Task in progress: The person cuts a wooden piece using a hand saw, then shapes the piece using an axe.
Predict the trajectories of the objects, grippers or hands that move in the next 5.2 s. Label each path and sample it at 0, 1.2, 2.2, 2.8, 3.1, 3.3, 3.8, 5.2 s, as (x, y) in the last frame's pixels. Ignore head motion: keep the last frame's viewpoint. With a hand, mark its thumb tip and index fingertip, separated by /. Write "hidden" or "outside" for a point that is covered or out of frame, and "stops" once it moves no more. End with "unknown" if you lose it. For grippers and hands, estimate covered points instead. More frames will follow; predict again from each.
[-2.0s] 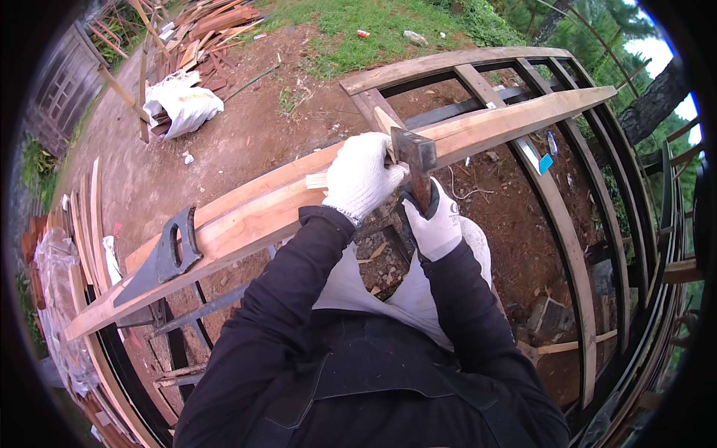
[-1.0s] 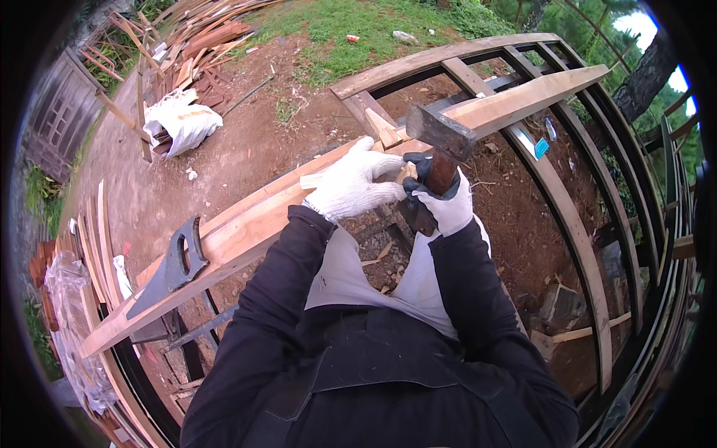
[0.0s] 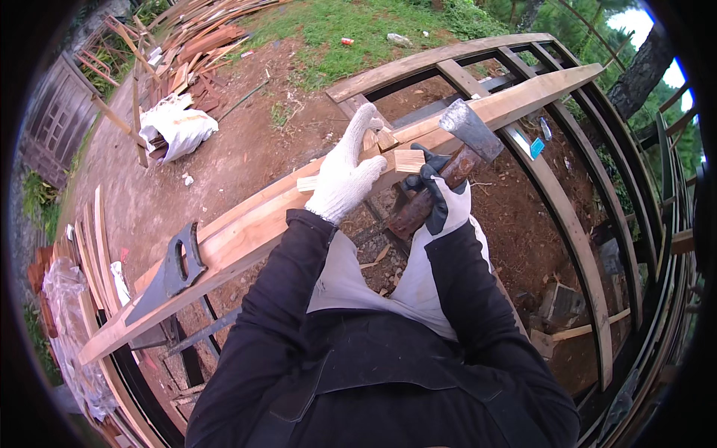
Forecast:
axe with wooden handle: (456, 166) (414, 182) (411, 176) (408, 183) (400, 203) (386, 213) (396, 217) (385, 210)
small thin wood piece: (409, 160) (390, 148) hidden (390, 149) (378, 176) (366, 190) (370, 195) (362, 206)
left hand: (382, 153)/(372, 114) (382, 154)/(380, 150) (377, 163)/(382, 150) (392, 162)/(382, 143) (377, 190)/(374, 162) (368, 207)/(361, 176) (374, 212)/(366, 180) (358, 216)/(353, 188)
right hand: (429, 172)/(428, 162) (405, 202)/(407, 184) (403, 197)/(413, 176) (399, 207)/(406, 190) (392, 228)/(400, 205) (382, 242)/(393, 216) (388, 248)/(395, 228) (378, 232)/(382, 220)

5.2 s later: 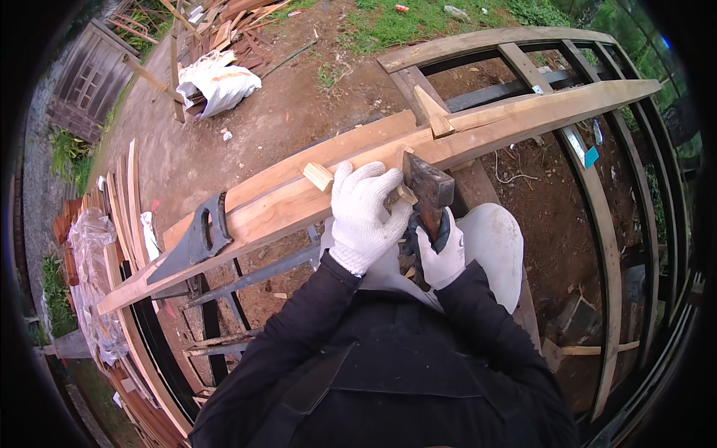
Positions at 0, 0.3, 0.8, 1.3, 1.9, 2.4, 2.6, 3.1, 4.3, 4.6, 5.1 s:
axe with wooden handle: (429, 202) (432, 202) (422, 199) (424, 208) (424, 207) (421, 203) (415, 199) (425, 186) (411, 179) (414, 178) (429, 177)
small thin wood piece: (404, 195) (404, 195) (393, 167) (388, 159) hidden hidden hidden hidden hidden hidden hidden
small pale wood block: (319, 176) (319, 176) (319, 176) (319, 176) (354, 173) (382, 171) (384, 171) (394, 168) stops
left hand: (399, 204)/(398, 175) (403, 204)/(399, 176) (392, 186)/(388, 158) (392, 174)/(381, 149) (380, 157)/(379, 144) (374, 150)/(370, 144) (375, 152)/(371, 145) stops
right hand: (417, 224)/(424, 211) (423, 226)/(421, 209) (413, 228)/(429, 200) (413, 232)/(425, 203) (414, 230)/(419, 212) (407, 234)/(422, 197) (409, 226)/(420, 193) (410, 215)/(423, 181) (404, 206)/(413, 187) (406, 206)/(414, 182) (415, 198)/(413, 187)

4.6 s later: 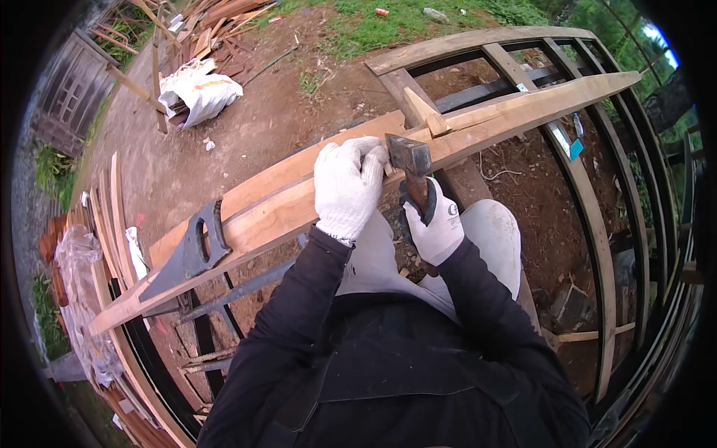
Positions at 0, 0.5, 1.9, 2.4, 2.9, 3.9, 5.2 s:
axe with wooden handle: (414, 177) (430, 175) (430, 179) (406, 181) (435, 180) (429, 200) (497, 153)
small pale wood block: (387, 167) (391, 165) (375, 158) (387, 169) (391, 165) (391, 197) (428, 151)
left hand: (380, 152)/(376, 149) (382, 154)/(373, 149) (386, 150)/(378, 143) (383, 151)/(378, 152) (382, 157)/(376, 147) (400, 207)/(399, 193) (433, 106)/(455, 97)
right hand: (408, 205)/(415, 181) (418, 196)/(414, 186) (414, 192)/(409, 188) (401, 205)/(412, 184) (424, 189)/(419, 184) (417, 221)/(423, 198) (481, 169)/(489, 148)

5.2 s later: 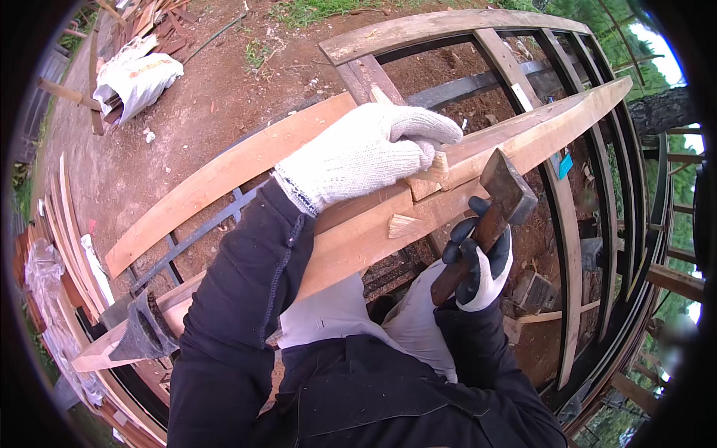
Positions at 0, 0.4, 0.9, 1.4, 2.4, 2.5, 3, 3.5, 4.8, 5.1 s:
axe with wooden handle: (493, 215) (492, 216) (488, 218) (480, 189) (483, 235) (479, 228) (477, 228) (473, 224) (477, 215) (480, 214)
short tan wood wedge: (432, 166) (437, 154) (433, 182) (443, 185) (461, 172) (463, 177) (449, 181) (452, 189) stops
left hand: (417, 155)/(453, 139) (414, 160)/(442, 147) (419, 181)/(448, 175) (421, 184)/(455, 165) (460, 182)/(451, 164) (462, 191)/(452, 168) (441, 205)/(456, 160) (454, 217)/(453, 170) (459, 216)/(451, 169) (455, 212)/(453, 165)
right hand: (470, 241)/(481, 200) (462, 238)/(476, 201) (457, 250)/(468, 207) (442, 209)/(472, 181) (456, 265)/(474, 234) (455, 255)/(481, 226) (455, 259)/(486, 225) (455, 259)/(483, 219) (458, 242)/(481, 218) (459, 244)/(479, 220)

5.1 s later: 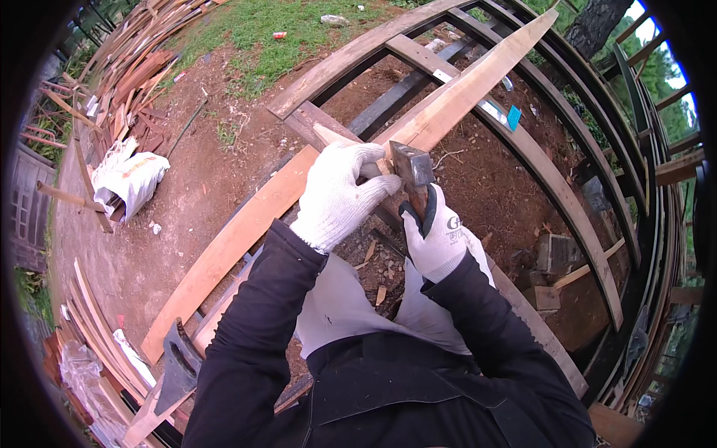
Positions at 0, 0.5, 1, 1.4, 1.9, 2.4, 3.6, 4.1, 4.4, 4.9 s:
axe with wooden handle: (414, 181) (412, 182) (435, 179) (444, 176) (451, 175) (412, 175) (432, 188) (449, 191) (416, 184) (410, 183)
right hand: (407, 212)/(418, 187) (404, 211)/(416, 187) (412, 215)/(423, 186) (413, 215)/(422, 185) (416, 213)/(422, 188) (406, 206)/(411, 184) (416, 231)/(426, 201) (423, 225)/(425, 194) (417, 214)/(418, 195) (406, 213)/(412, 192)

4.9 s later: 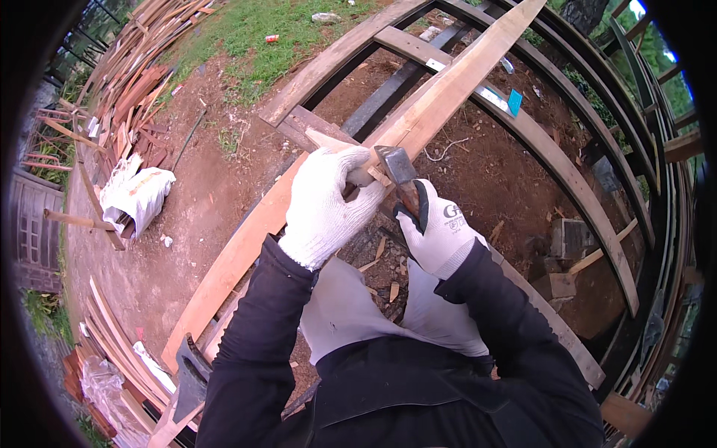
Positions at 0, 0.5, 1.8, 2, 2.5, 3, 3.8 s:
left hand: (372, 186)/(362, 160) (376, 191)/(373, 159) (379, 203)/(370, 173) (381, 206)/(375, 180) (373, 194)/(355, 165) (379, 189)/(358, 166) (384, 188)/(360, 162)
right hand: (401, 216)/(407, 193) (388, 219)/(397, 190) (415, 223)/(418, 194) (409, 226)/(415, 201) (415, 217)/(421, 176) (414, 210)/(415, 184) (408, 207)/(412, 177)

